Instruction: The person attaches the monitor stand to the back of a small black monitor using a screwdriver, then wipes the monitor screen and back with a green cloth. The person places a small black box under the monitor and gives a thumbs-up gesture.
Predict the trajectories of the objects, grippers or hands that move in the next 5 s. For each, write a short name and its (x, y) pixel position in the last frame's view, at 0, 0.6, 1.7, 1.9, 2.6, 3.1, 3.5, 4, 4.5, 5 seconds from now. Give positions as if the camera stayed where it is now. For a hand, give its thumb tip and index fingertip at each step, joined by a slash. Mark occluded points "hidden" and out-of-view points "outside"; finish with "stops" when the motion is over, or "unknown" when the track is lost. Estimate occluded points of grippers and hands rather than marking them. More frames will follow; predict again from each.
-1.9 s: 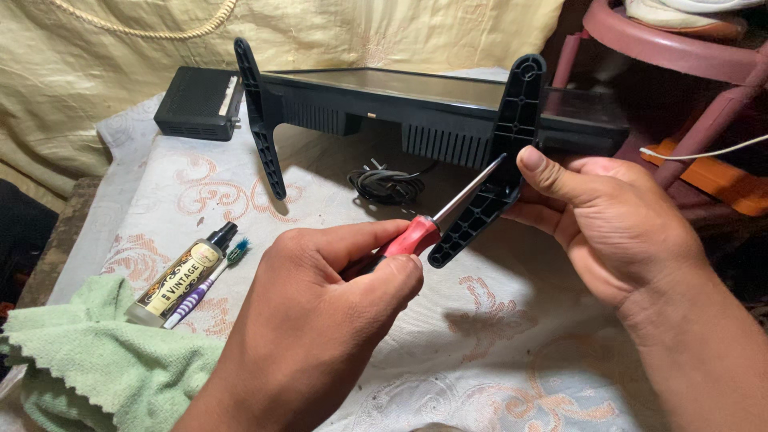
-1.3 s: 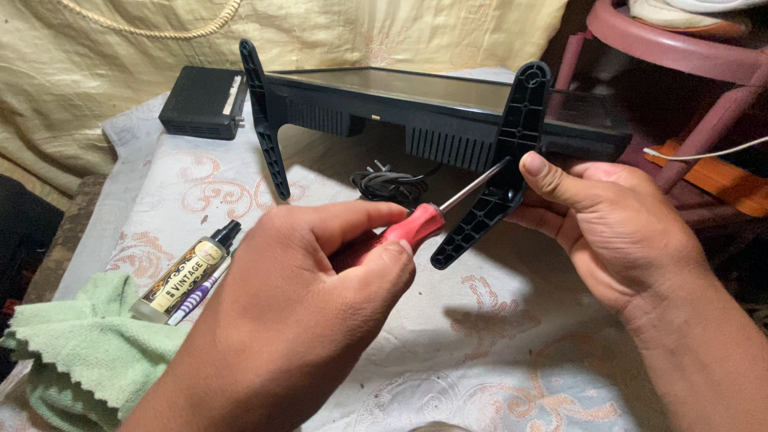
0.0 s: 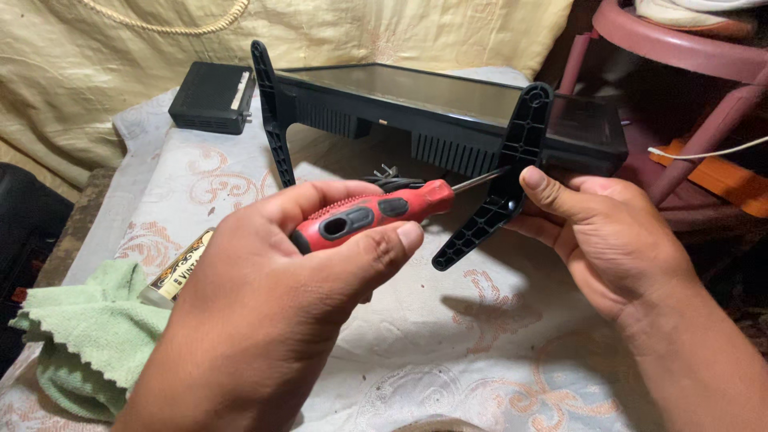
red-handled screwdriver: (418, 202) (430, 205) (424, 208) (424, 205) (424, 211) (424, 201) (428, 206) (424, 211) (429, 216) (431, 223)
left hand: (406, 235)/(404, 208) (402, 218)/(400, 208) (387, 258)/(381, 200) (384, 265)/(383, 189) (378, 271)/(379, 211) (354, 222)/(369, 194) (368, 261)/(375, 193) (372, 249)/(348, 185) (379, 273)/(376, 206) (372, 278)/(366, 231)

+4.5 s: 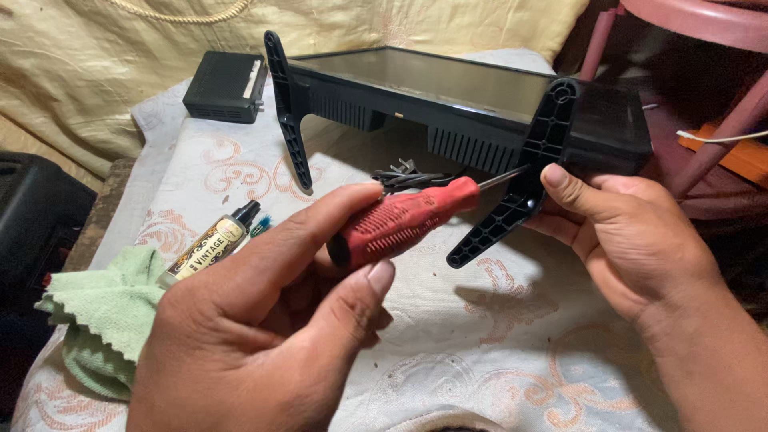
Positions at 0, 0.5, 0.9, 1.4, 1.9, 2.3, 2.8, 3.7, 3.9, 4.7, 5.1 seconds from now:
red-handled screwdriver: (436, 205) (438, 213) (439, 216) (433, 217) (435, 211) (437, 217) (440, 218) (441, 220) (443, 227) (446, 232) (445, 238)
left hand: (382, 265)/(379, 196) (376, 270)/(371, 221) (365, 250)/(373, 218) (390, 285)/(351, 198) (359, 243)/(373, 207) (386, 277)/(384, 222) (370, 257)/(369, 217) (387, 259)/(392, 217) (397, 279)/(393, 235) (405, 266)/(428, 253) (424, 271)/(424, 254)
right hand: (555, 166)/(534, 182) (552, 168)/(531, 182) (550, 169)/(526, 179) (549, 167)/(524, 183) (550, 165)/(527, 183) (553, 167)/(528, 180) (549, 170)/(526, 186) (553, 173)/(529, 191) (553, 177)/(531, 189) (553, 180)/(527, 195) (549, 183)/(526, 204)

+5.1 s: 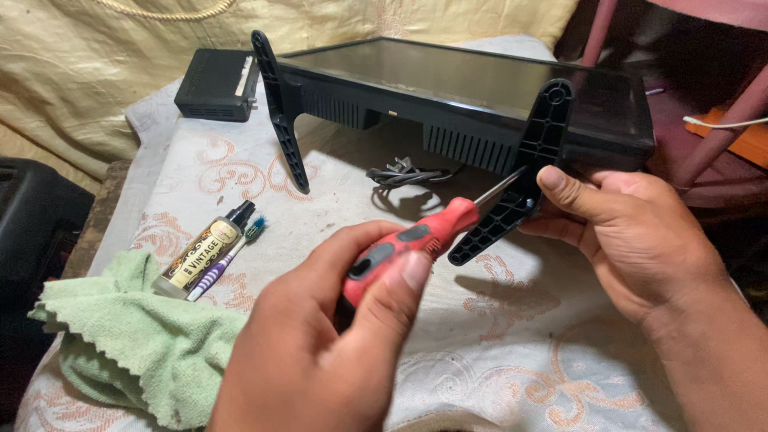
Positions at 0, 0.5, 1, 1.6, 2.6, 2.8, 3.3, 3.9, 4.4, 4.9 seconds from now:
red-handled screwdriver: (440, 229) (443, 244) (442, 254) (449, 268) (449, 258) (448, 255) (453, 268) (361, 276) (316, 256) (328, 256)
small black monitor with stand legs: (450, 95) (443, 103) (440, 104) (439, 108) (436, 112) (435, 111) (434, 114) (435, 115) (423, 130) (423, 130)
left hand: (418, 264)/(420, 246) (434, 273)/(448, 264) (444, 291)/(446, 273) (461, 298)/(467, 289) (449, 300)/(434, 270) (448, 288)/(429, 268) (452, 310)/(429, 287) (360, 322)/(351, 269) (312, 285)/(301, 251) (325, 283)/(316, 267)
right hand: (550, 169)/(527, 190) (537, 181)/(515, 195) (535, 186)/(520, 201) (532, 192)/(513, 207) (525, 199)/(510, 208) (526, 196)/(510, 207) (524, 210)/(510, 221) (535, 211)/(516, 232) (485, 248)/(478, 289) (402, 273)/(402, 293)

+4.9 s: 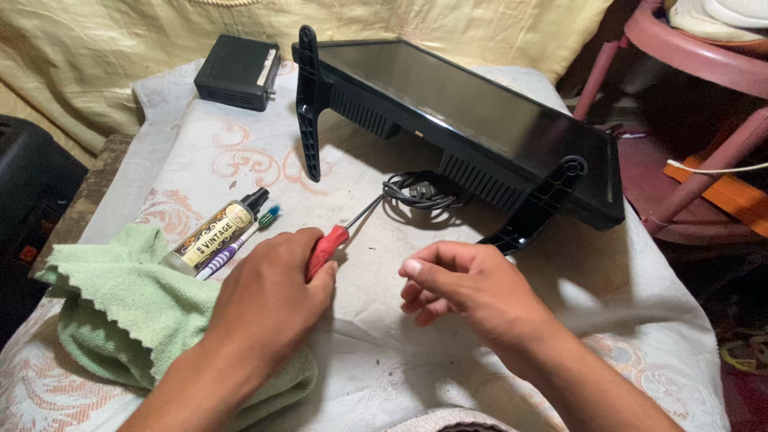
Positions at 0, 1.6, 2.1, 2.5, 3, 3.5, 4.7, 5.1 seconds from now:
red-handled screwdriver: (332, 240) (356, 264) (356, 264) (356, 264) (356, 264) (356, 264) (346, 304) (361, 315)
left hand: (332, 266)/(322, 250) (245, 243)/(251, 228) (251, 244)/(250, 238) (289, 223)/(288, 220) (379, 248)/(386, 257) (378, 256)/(388, 275) (335, 326)/(335, 340) (358, 346)/(357, 349)

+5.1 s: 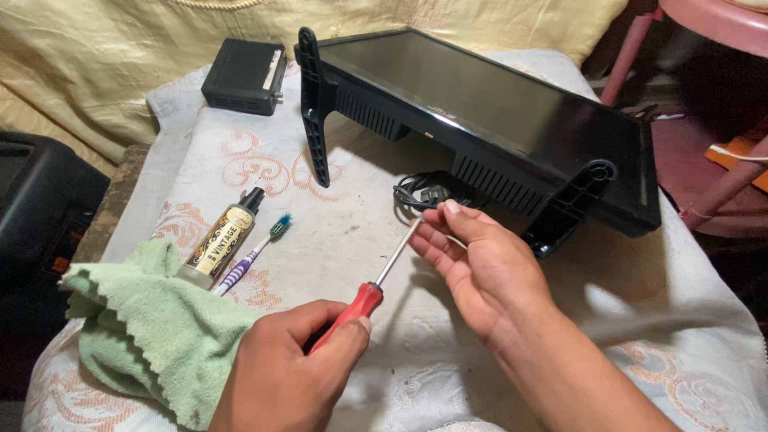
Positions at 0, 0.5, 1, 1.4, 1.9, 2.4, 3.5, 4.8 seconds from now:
red-handled screwdriver: (365, 301) (376, 308) (380, 308) (380, 310) (381, 309) (381, 311) (473, 298) (459, 290)
small screw: hidden (441, 212) (446, 210) (444, 212) (446, 212) (445, 219) (530, 224) hidden
left hand: (360, 331)/(361, 334) (367, 341)/(368, 338) (371, 341)/(373, 337) (370, 333)/(378, 344) (368, 332)/(377, 344) (371, 330)/(378, 350) (473, 321)/(471, 337) (463, 301)/(452, 280)
right hand: (452, 205)/(439, 211) (454, 203)/(438, 208) (458, 200)/(443, 204) (458, 201)/(441, 204) (457, 203)/(441, 207) (458, 211)/(441, 215) (536, 240)/(506, 242) (479, 255)/(458, 275)

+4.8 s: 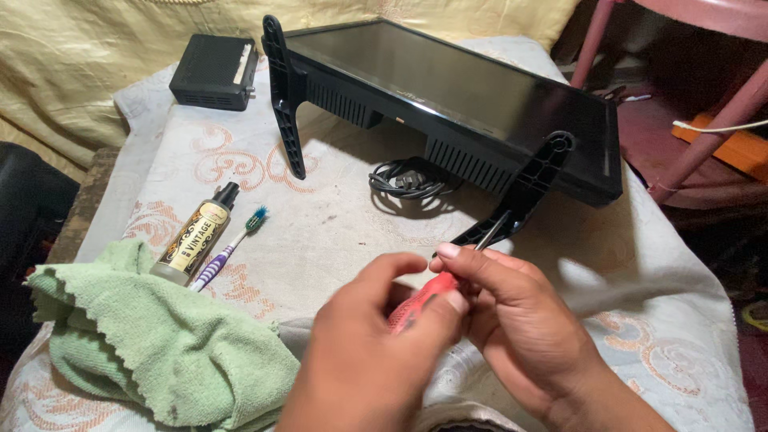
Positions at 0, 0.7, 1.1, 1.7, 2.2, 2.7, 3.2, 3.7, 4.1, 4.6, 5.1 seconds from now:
left hand: (444, 298)/(433, 277) (413, 310)/(423, 300) (402, 306)/(454, 353) (436, 354)/(433, 333) (388, 319)/(436, 320) (438, 369)/(422, 297) (381, 312)/(434, 306) (431, 364)/(414, 287) (418, 335)/(418, 300) (426, 331)/(420, 275) (414, 348)/(390, 256)
right hand: (459, 250)/(439, 271) (472, 233)/(445, 258) (466, 244)/(446, 259) (467, 241)/(449, 267) (477, 243)/(452, 251) (467, 242)/(450, 262) (480, 242)/(447, 249) (466, 241)/(444, 267) (473, 248)/(445, 253) (484, 236)/(449, 253) (480, 238)/(451, 256)

